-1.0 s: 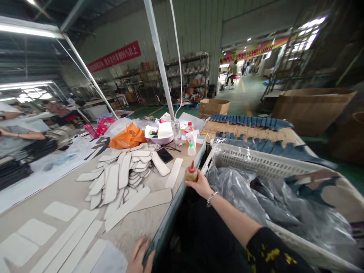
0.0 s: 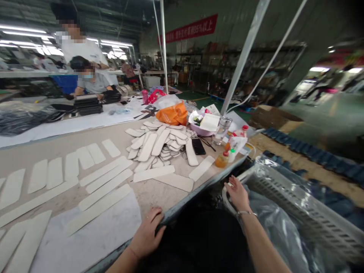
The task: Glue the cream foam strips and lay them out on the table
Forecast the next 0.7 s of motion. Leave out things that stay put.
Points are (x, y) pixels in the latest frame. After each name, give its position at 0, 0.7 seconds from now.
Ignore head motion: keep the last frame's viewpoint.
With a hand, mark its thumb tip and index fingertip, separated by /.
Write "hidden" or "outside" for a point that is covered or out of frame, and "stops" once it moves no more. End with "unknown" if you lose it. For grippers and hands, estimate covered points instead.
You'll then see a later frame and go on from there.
left hand: (163, 226)/(166, 216) (161, 236)/(164, 222)
right hand: (227, 183)/(231, 177) (185, 191)/(191, 186)

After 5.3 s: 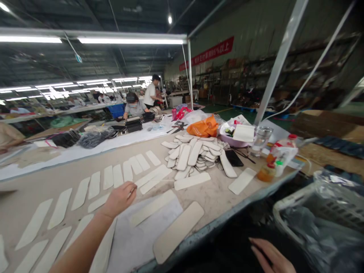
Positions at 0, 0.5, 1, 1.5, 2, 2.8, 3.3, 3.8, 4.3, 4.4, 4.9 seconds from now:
cream foam strip: (149, 178) (155, 213) (181, 243) (179, 231) (180, 232) (179, 231) (179, 232) (180, 230) (180, 230) (180, 230) (180, 225)
left hand: (135, 192)/(136, 191) (141, 232)/(142, 229) outside (157, 246)/(154, 255) (159, 246)/(156, 255) (155, 253)/(152, 257) (158, 252)/(154, 252) (159, 249)/(155, 248) (159, 258)/(161, 249) (161, 262)/(161, 250) (160, 254)/(161, 249)

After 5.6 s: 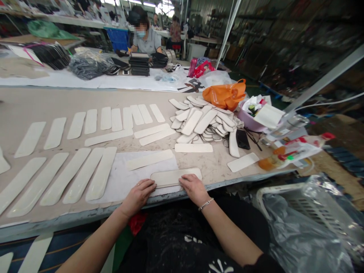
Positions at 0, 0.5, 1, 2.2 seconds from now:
right hand: (182, 185)/(178, 181) (182, 184)/(178, 180) (194, 181)/(193, 178) (192, 182)/(194, 167)

